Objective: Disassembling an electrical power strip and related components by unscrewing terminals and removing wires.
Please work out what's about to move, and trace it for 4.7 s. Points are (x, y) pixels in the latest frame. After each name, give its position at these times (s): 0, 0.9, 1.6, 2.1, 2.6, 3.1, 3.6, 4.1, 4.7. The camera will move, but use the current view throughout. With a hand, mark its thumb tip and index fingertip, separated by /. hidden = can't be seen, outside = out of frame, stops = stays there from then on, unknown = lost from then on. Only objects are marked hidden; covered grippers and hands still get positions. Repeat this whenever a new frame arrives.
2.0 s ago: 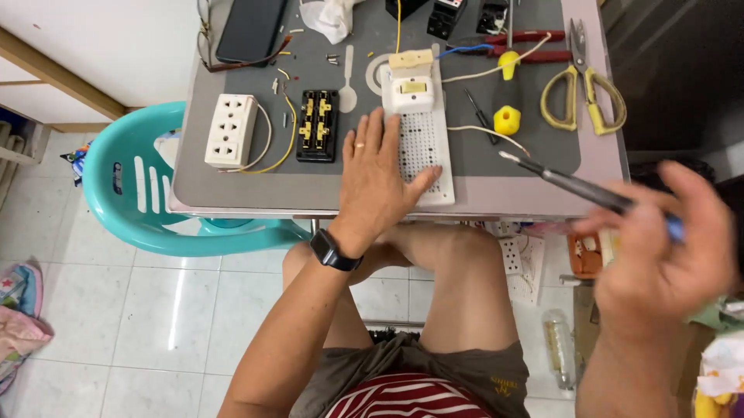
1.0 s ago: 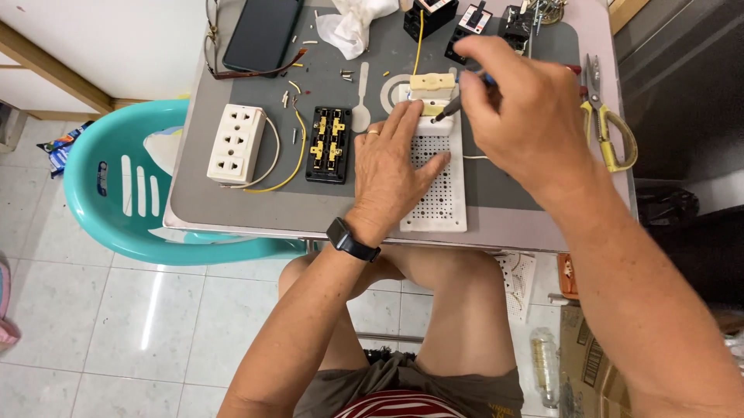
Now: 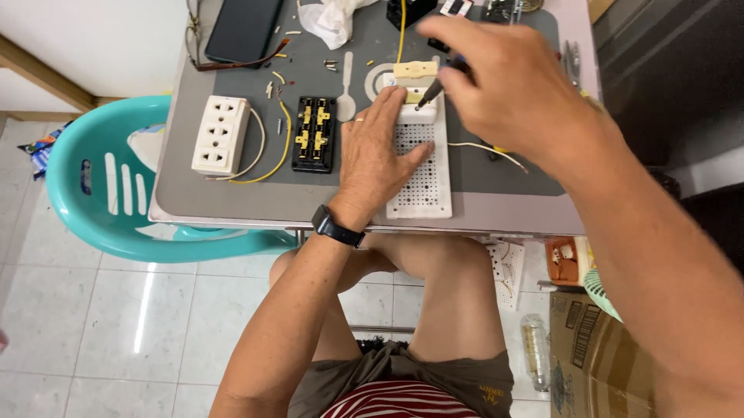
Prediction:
black screwdriver with blue cap: (442, 84) (535, 169) stops
small thin black screwdriver: hidden hidden (433, 67) hidden hidden hidden (418, 63) (423, 60) (421, 93)
left hand: (428, 147)/(404, 89) (477, 119)/(463, 119) (421, 91)/(394, 104) (414, 94)/(392, 110) (422, 97)/(425, 99) (427, 100)/(429, 99) (420, 101)/(421, 109) (421, 103)/(420, 99) (417, 123)/(418, 87)
right hand: (457, 67)/(431, 32) (588, 172)/(585, 154) (428, 58)/(441, 70) (408, 48)/(458, 78) (422, 64)/(445, 75) (428, 59)/(450, 79) (408, 64)/(447, 81) (412, 59)/(448, 83) (424, 66)/(412, 66)

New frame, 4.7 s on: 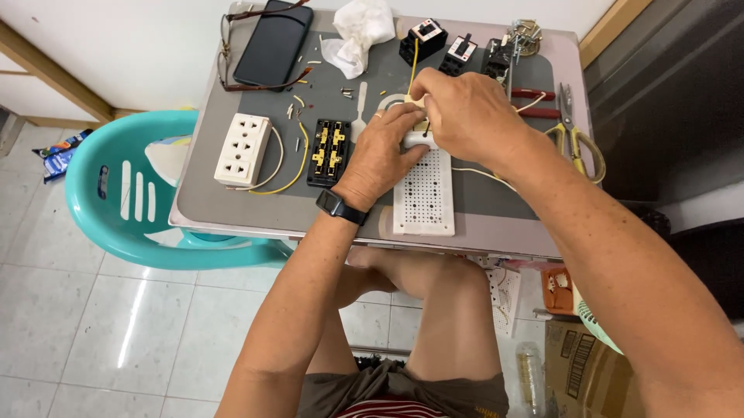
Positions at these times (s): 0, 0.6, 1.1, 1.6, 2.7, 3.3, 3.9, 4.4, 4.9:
right hand: (434, 97)/(423, 97) (426, 105)/(419, 89) (427, 104)/(424, 93) (415, 102)/(421, 93) (438, 107)/(421, 94) (428, 99)/(427, 94) (433, 110)/(415, 94) (426, 111)/(415, 95) (437, 106)/(419, 94)

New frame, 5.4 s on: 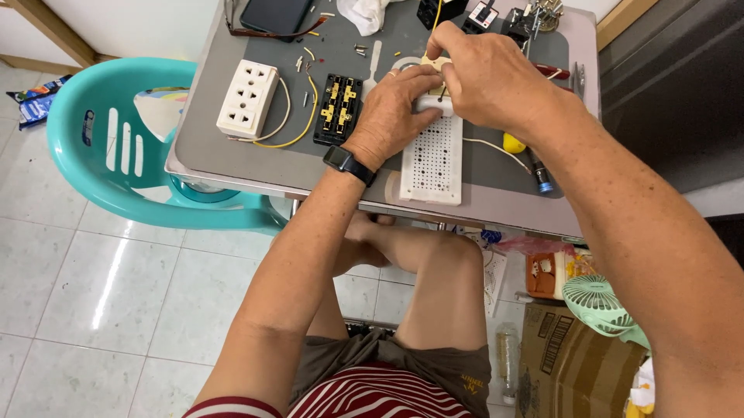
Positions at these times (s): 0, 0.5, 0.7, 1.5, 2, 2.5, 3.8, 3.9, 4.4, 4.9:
small thin black screwdriver: (446, 85) (442, 85) (440, 90) (448, 75) (450, 76) (448, 81) (448, 81) (448, 81) (446, 79) (456, 54)
left hand: (436, 110)/(444, 79) (434, 110)/(445, 81) (432, 110)/(444, 82) (436, 111)/(444, 80) (435, 110)/(443, 79) (437, 111)/(442, 81) (438, 111)/(443, 80) (438, 111)/(442, 80) (438, 111)/(442, 80) (450, 86)/(448, 90)
right hand: (449, 70)/(437, 53) (445, 64)/(432, 53) (434, 61)/(432, 51) (449, 64)/(442, 54) (444, 65)/(441, 50) (444, 54)/(444, 48) (455, 59)/(437, 55) (455, 61)/(442, 53) (450, 57)/(438, 48) (438, 55)/(453, 51)

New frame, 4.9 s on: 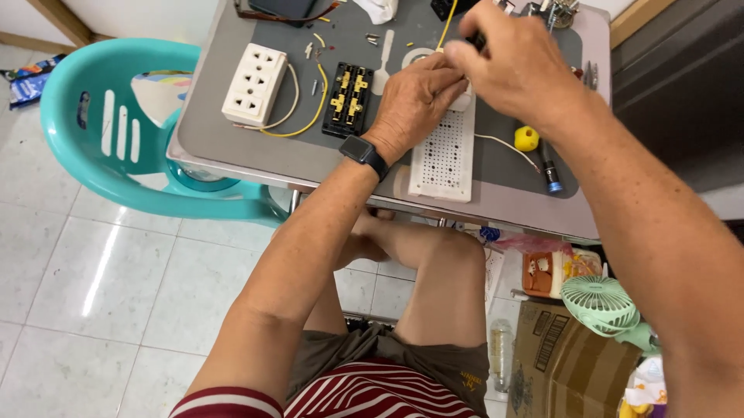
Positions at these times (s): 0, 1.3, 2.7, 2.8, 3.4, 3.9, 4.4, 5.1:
small thin black screwdriver: (474, 46) (471, 63) (463, 68) (466, 64) (543, 77) (524, 166) stops
left hand: (465, 79)/(462, 83) (464, 84)/(461, 84) (449, 105)/(456, 77) (448, 103)/(456, 78) (452, 82)/(450, 88) (441, 75)/(443, 85) (459, 69)/(454, 69) (382, 87)/(370, 92)
right hand: (455, 46)/(470, 43) (476, 47)/(483, 61) (471, 51)/(454, 26) (469, 48)/(458, 25) (530, 74)/(518, 54) (527, 163)/(528, 146) (522, 167)/(523, 154) (531, 168)/(525, 160)

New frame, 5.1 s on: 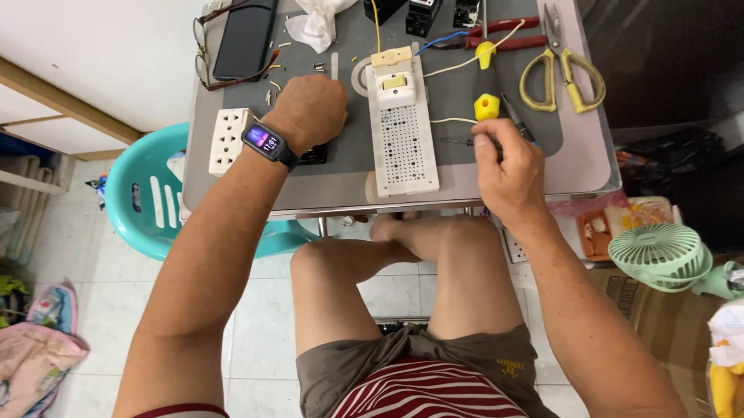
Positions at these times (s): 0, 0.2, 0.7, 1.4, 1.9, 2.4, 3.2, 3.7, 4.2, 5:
small thin black screwdriver: (475, 143) (501, 113) (403, 53) (387, 60) (385, 67) (383, 72) (380, 62) (382, 70) (382, 71) (392, 32)
left hand: (335, 107)/(328, 115) (366, 89)/(357, 81) (391, 108)/(368, 77) (391, 109)/(370, 78) (391, 112)/(371, 79) (390, 112)/(371, 81) (391, 118)/(372, 85) (392, 122)/(376, 87) (395, 121)/(376, 86) (393, 68)/(388, 87)
right hand: (484, 139)/(478, 132) (480, 104)/(482, 94) (402, 34)/(393, 34) (379, 35)/(364, 27) (375, 41)/(361, 39) (376, 36)/(367, 39) (377, 43)/(369, 34) (377, 39)/(364, 29) (373, 46)/(366, 35) (378, 32)/(416, 44)

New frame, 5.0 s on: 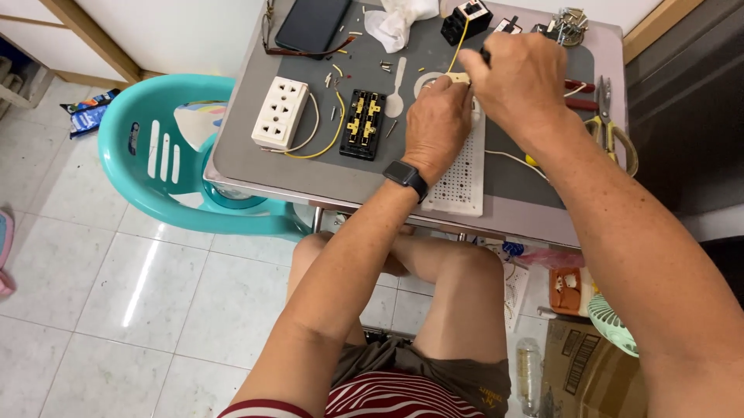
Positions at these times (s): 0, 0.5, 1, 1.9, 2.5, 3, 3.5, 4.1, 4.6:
small thin black screwdriver: (484, 57) (477, 62) hidden hidden hidden (460, 70) (467, 80) (477, 86) (476, 86)
brown-framed eyeglasses: (274, 22) (274, 22) (274, 22) (274, 22) (274, 22) (274, 22) (274, 22) (341, 33) (276, 13)
left hand: (472, 90)/(458, 105) (471, 92)/(458, 105) (466, 93)/(455, 110) (468, 94)/(456, 109) outside unknown
right hand: (469, 52)/(504, 75) (470, 59)/(494, 66) (466, 59)/(470, 59) (474, 59)/(472, 49) (463, 59)/(455, 44) (460, 58)/(448, 41) (463, 67)/(460, 49) (482, 62)/(464, 51) (483, 63)/(473, 49)

